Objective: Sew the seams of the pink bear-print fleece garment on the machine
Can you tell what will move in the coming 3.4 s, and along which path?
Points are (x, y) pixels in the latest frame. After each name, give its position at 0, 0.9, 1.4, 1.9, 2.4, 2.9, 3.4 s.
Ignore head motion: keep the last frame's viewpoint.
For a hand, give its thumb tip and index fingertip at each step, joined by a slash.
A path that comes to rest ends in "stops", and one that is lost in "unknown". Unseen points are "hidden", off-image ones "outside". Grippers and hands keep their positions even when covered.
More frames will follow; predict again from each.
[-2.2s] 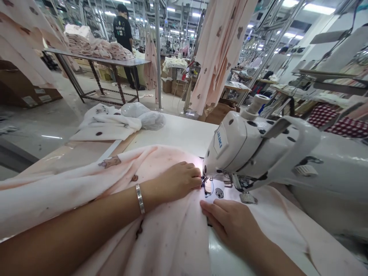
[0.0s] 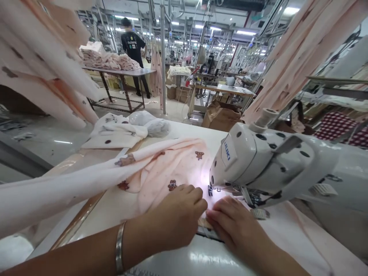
pink bear-print fleece garment: (158, 172) (160, 176) (157, 175) (158, 175) (156, 174) (156, 168) (147, 191)
left hand: (196, 221)/(200, 220) (204, 220)/(201, 223) (201, 213)/(205, 206) (205, 208)/(209, 194) (206, 208)/(202, 215) (205, 191)/(201, 196) (196, 239)/(192, 228)
right hand: (213, 220)/(207, 216) (214, 221)/(213, 222) (214, 226)/(209, 221) (216, 221)/(212, 221) (233, 200)/(221, 202) (224, 204)/(219, 196) (218, 233)/(210, 223)

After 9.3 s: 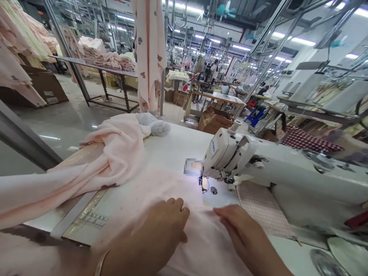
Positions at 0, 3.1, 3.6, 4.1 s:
pink bear-print fleece garment: (135, 195) (143, 184) (148, 199) (152, 184)
left hand: (178, 232)/(183, 226) (203, 209)/(205, 188) (204, 233)/(204, 209) (199, 219)/(200, 192)

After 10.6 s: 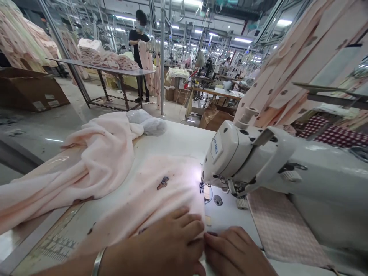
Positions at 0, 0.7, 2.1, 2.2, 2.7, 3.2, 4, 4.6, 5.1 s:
pink bear-print fleece garment: (141, 199) (144, 175) hidden hidden hidden hidden (121, 179) (119, 194) (124, 193)
left hand: (207, 269)/(202, 248) (197, 206)/(197, 208) unknown

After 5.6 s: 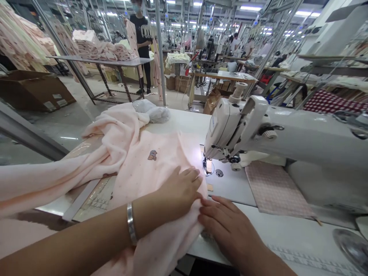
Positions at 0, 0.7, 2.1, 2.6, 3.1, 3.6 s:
pink bear-print fleece garment: (138, 176) (145, 160) (139, 160) (134, 151) (131, 157) (136, 165)
left hand: (200, 190)/(202, 180) (199, 180)/(204, 171) (197, 206)/(207, 195) (144, 183)/(155, 173) (188, 174)/(185, 175) (193, 196)/(190, 189)
right hand: (211, 220)/(199, 221) (210, 202)/(200, 202) (127, 196)/(124, 170) (200, 204)/(195, 192) (192, 196)/(189, 185) (213, 186)/(208, 183)

